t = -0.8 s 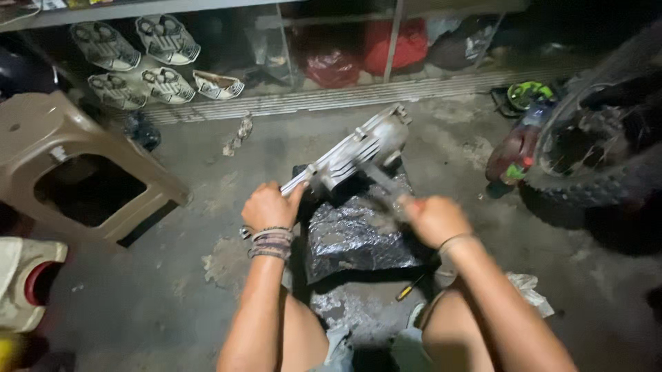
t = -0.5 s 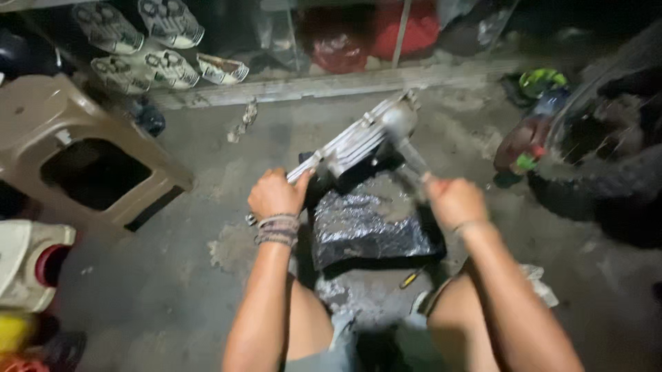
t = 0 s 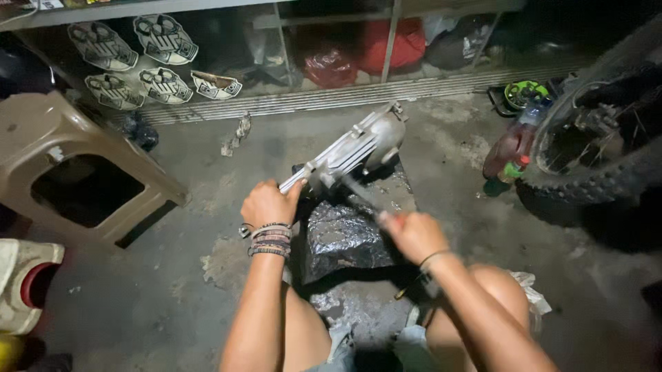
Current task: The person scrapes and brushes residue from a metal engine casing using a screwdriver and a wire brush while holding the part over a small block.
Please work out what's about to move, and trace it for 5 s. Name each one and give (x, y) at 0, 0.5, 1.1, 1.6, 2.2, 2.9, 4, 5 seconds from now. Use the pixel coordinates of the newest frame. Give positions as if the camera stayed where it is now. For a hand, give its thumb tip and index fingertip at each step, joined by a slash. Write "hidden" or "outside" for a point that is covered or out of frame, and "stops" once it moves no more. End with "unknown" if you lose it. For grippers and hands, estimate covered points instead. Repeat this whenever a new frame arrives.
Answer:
silver metal engine casing: (333, 163) (332, 163) (337, 167) (308, 181) (321, 156) (331, 195) (331, 187) (334, 193)
wire brush with red handle: (370, 202) (371, 201) (436, 177) (484, 164) (490, 162) (486, 161) (424, 184) (429, 194)
left hand: (303, 184)/(276, 196) (303, 184)/(279, 196) (303, 186)/(275, 193) (297, 196)/(267, 197) (267, 171)/(228, 174) (286, 172)/(264, 179) (378, 183)/(371, 167) (390, 181)/(374, 172)
right hand: (384, 218)/(396, 239) (381, 218)/(395, 238) (440, 187)/(453, 199) (488, 176)/(471, 204) (491, 176)/(471, 195) (484, 178)/(471, 187) (432, 197)/(433, 208) (430, 208)/(428, 215)

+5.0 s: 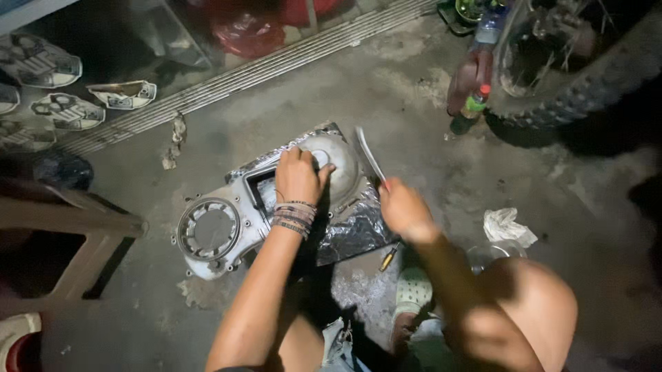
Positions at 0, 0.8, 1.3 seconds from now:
wire brush with red handle: (378, 173) (386, 202) (386, 181)
right hand: (381, 190)/(383, 195) (387, 226)/(391, 230) (386, 198)/(395, 205)

